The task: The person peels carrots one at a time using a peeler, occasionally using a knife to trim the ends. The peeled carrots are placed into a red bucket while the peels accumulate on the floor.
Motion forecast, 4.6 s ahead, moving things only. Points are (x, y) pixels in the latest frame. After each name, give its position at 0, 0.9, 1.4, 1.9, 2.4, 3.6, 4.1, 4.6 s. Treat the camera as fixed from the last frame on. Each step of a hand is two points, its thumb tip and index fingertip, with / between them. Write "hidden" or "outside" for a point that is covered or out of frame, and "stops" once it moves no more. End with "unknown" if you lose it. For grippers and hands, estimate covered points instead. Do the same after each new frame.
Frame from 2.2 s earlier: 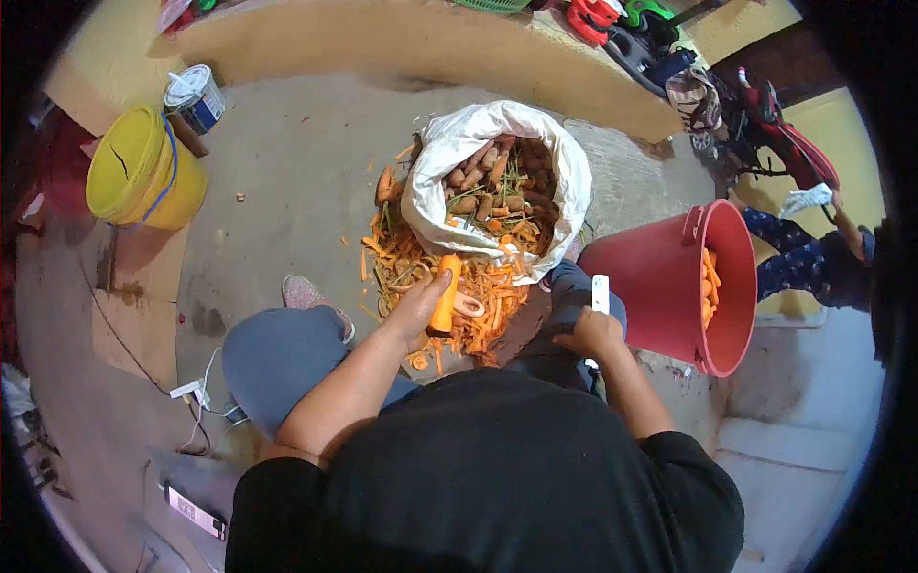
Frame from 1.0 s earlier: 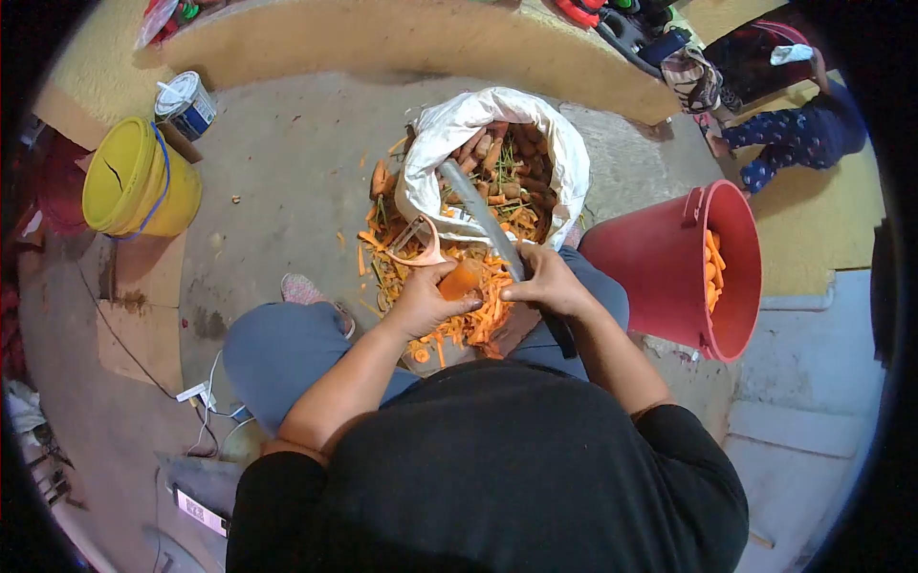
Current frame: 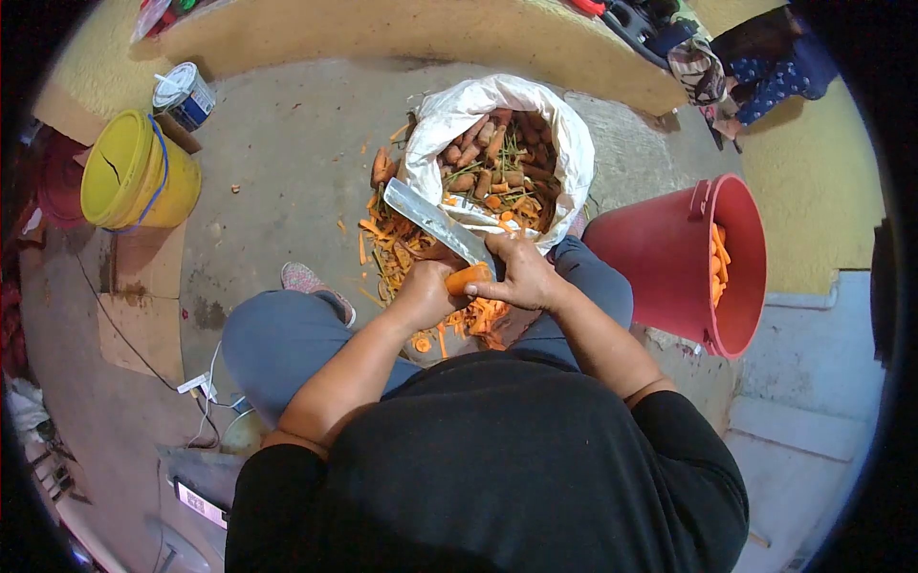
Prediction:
large knife with black handle: (459, 238) (509, 228) (471, 231) (465, 244) (509, 226) (488, 279) (549, 323) (637, 260)
pink Y-shaped peeler: (435, 252) (456, 297) (448, 276) (441, 255) (434, 233) (424, 255) (454, 253) (460, 248)
peeled carrot: (468, 279) (446, 256) (459, 268) (463, 279) (481, 262) (451, 272) (493, 270) hidden
left hand: (472, 295)/(467, 280) (448, 231)/(461, 244) (457, 232)/(479, 242) (461, 236)/(482, 246) (485, 283)/(477, 239) (450, 294)/(436, 280) (497, 285)/(478, 279) (494, 276)/(479, 276)
right hand: (468, 292)/(491, 261) (494, 278)/(526, 249) (464, 289)/(507, 246) (459, 297)/(497, 258) (502, 277)/(515, 253) (490, 251)/(470, 296) (519, 271)/(512, 269) (663, 218)/(636, 227)

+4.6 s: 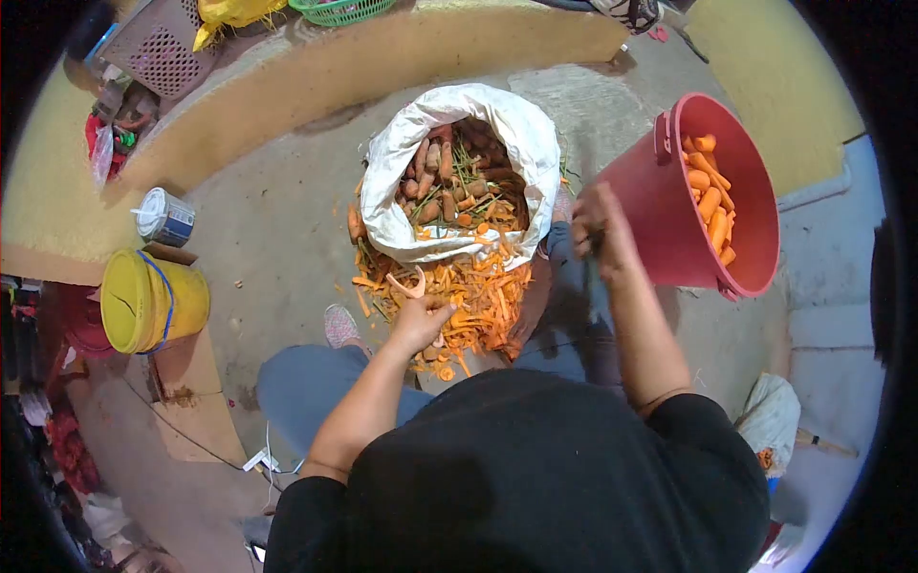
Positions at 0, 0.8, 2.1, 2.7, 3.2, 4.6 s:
large knife with black handle: (591, 244) (484, 191) (445, 307) (409, 304) (442, 335) (532, 349)
pink Y-shaped peeler: (415, 292) (414, 288) (383, 303) (390, 292) (387, 292) (476, 275)
thick split carrot: hidden hidden (360, 276) (366, 274) (364, 269) (426, 300)
left hand: (454, 308)/(445, 310) (447, 295)/(444, 301) (367, 263)/(382, 277) (370, 265)/(381, 269) (363, 262)/(378, 258) (432, 288)/(443, 288)
right hand: (603, 187)/(580, 208) (496, 225)/(501, 205) (498, 329)/(502, 298) (460, 316)/(465, 303) (487, 339)/(482, 320) (484, 248)/(468, 263)

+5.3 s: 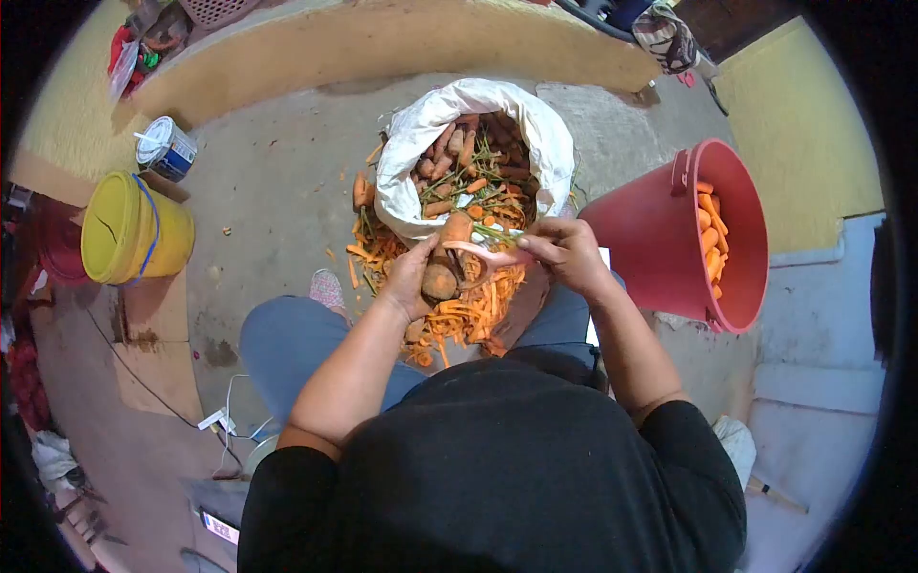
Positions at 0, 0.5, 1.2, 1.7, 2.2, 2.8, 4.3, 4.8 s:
pink Y-shaped peeler: (491, 258) (501, 228) (535, 211) (511, 218) (466, 290) (521, 210) (508, 223) (487, 234)
thick split carrot: (448, 258) (457, 274) (458, 280) (458, 286) (449, 295) (454, 285) (450, 289) (450, 293)
left hand: (437, 233)/(464, 239) (451, 252)/(476, 255) (448, 251)/(470, 262) (451, 259)/(467, 267) (450, 249)/(468, 258) (446, 254)/(468, 260) (446, 261)/(467, 269) (448, 261)/(466, 271)
right hand: (526, 236)/(526, 244) (513, 191)/(522, 194) (548, 186)/(559, 191) (526, 187)/(534, 189) (473, 241)/(483, 247) (532, 186)/(542, 191) (523, 195)/(531, 199) (498, 201)/(503, 203)

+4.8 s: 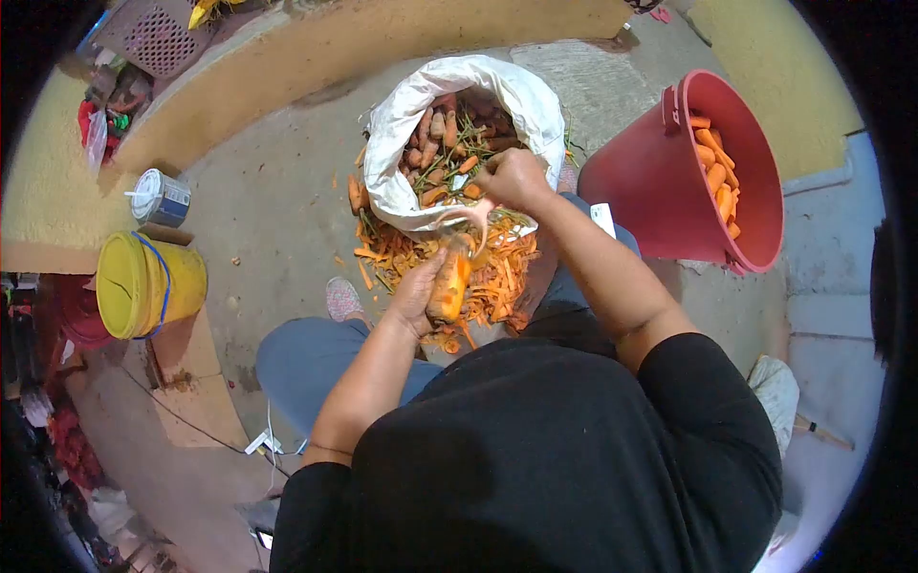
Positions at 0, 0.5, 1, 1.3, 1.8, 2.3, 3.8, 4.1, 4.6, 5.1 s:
large knife with black handle: (604, 223) (604, 223) (604, 223) (604, 223) (604, 223) (604, 223) (604, 223) (604, 223) (610, 265) (604, 296)
pink Y-shaped peeler: (478, 213) (459, 262) (461, 278) (500, 189) (484, 206) (475, 225) (494, 212) (488, 180) (465, 270) (451, 270)
left hand: (441, 250)/(462, 255) (434, 247)/(459, 253) (436, 239)/(460, 247) (438, 246)/(465, 254) (438, 247)/(463, 252) (444, 253)/(466, 259) (444, 246)/(469, 260) (442, 243)/(462, 244) (440, 253)/(455, 258) (460, 284)/(465, 263)
right hand: (481, 178)/(489, 179) (457, 214)/(466, 211) (457, 224)/(471, 223) (510, 157)/(520, 160) (489, 170)/(498, 172) (476, 187)/(485, 187) (500, 183)/(509, 187) (501, 195)/(508, 202) (577, 285)/(604, 269) (605, 308)/(612, 281)

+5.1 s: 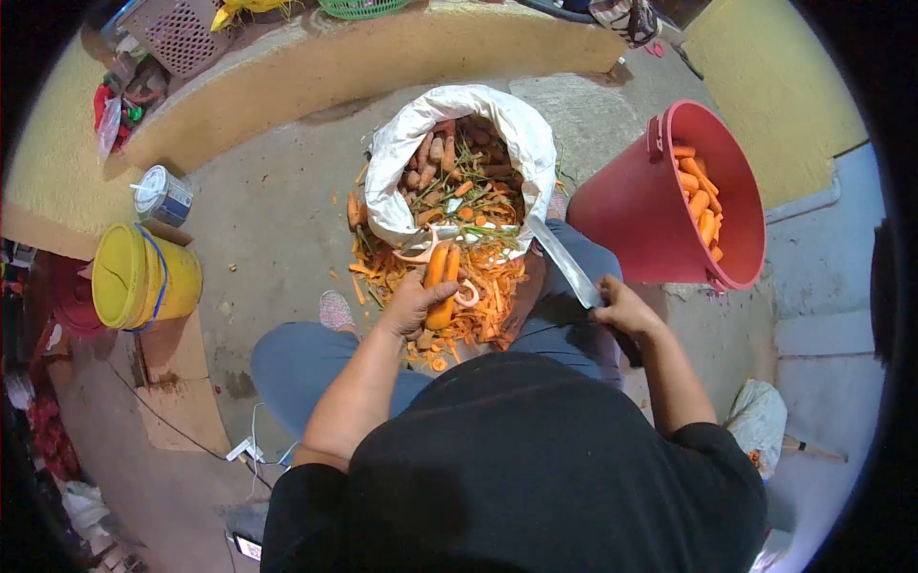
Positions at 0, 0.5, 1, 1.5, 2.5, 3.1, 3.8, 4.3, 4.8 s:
large knife with black handle: (584, 288) (446, 224) (433, 213) (437, 228) (423, 236) (389, 268) (434, 228) (416, 233) (416, 238)
pink Y-shaped peeler: (446, 272) (433, 253) (429, 251) hidden hidden hidden (405, 237) (416, 255) (415, 257)
thick split carrot: (442, 285) (452, 278) (454, 277) (448, 281) (427, 288) (425, 296) (443, 268) stops
left hand: (454, 284)/(459, 269) (469, 303)/(468, 283) (470, 302)/(464, 286) (467, 302)/(460, 292) (418, 245)/(443, 253) (411, 250)/(434, 261) (451, 290)/(436, 265) (451, 295)/(444, 285) (441, 295)/(430, 282)
right hand: (589, 317)/(595, 293) (472, 285)/(475, 254) (467, 286)/(469, 253) (459, 279)/(467, 264) (451, 285)/(470, 265) (430, 309)/(458, 280) (453, 258)/(459, 268) (445, 283)/(459, 245) (442, 271)/(456, 255)

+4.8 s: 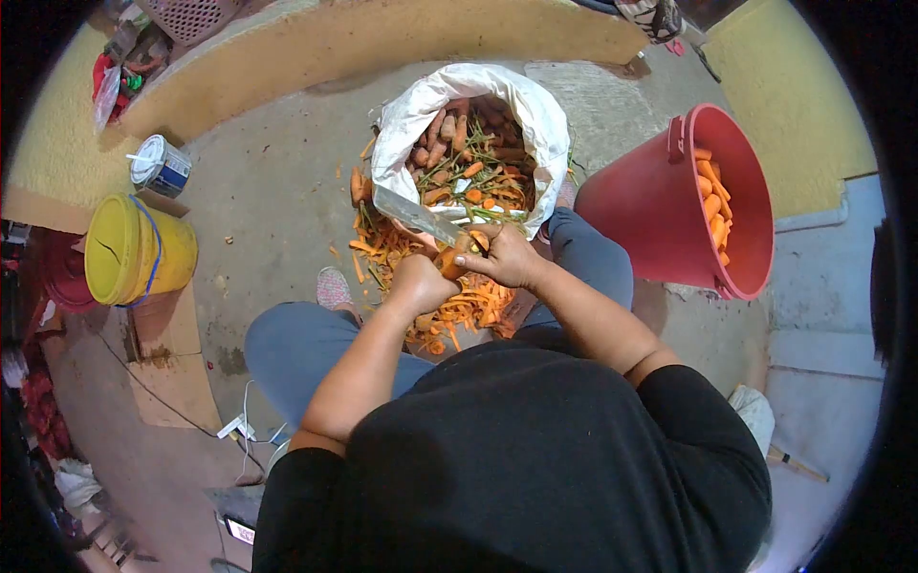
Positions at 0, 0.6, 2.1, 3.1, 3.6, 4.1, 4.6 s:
large knife with black handle: (445, 232) (484, 243) (450, 234) (431, 235) (459, 210) (442, 240) (419, 238)
pink Y-shaped peeler: (425, 241) (417, 228) (369, 209) (374, 222) (374, 234) (361, 222) (368, 233)
thick split carrot: (453, 261) (458, 269) (410, 247) (416, 251) (416, 252) (407, 249) (411, 244)
left hand: (451, 283)/(439, 268) (448, 287)/(436, 258) (371, 210)/(417, 212) (393, 212)/(420, 212) (384, 213)/(418, 221) (387, 213)/(411, 222) (393, 218)/(407, 226)
right hand: (456, 259)/(469, 242) (475, 250)/(477, 256) (463, 262)/(473, 245) (441, 266)/(451, 247) (459, 235)/(474, 224) (463, 264)/(471, 250) (443, 259)/(448, 250)

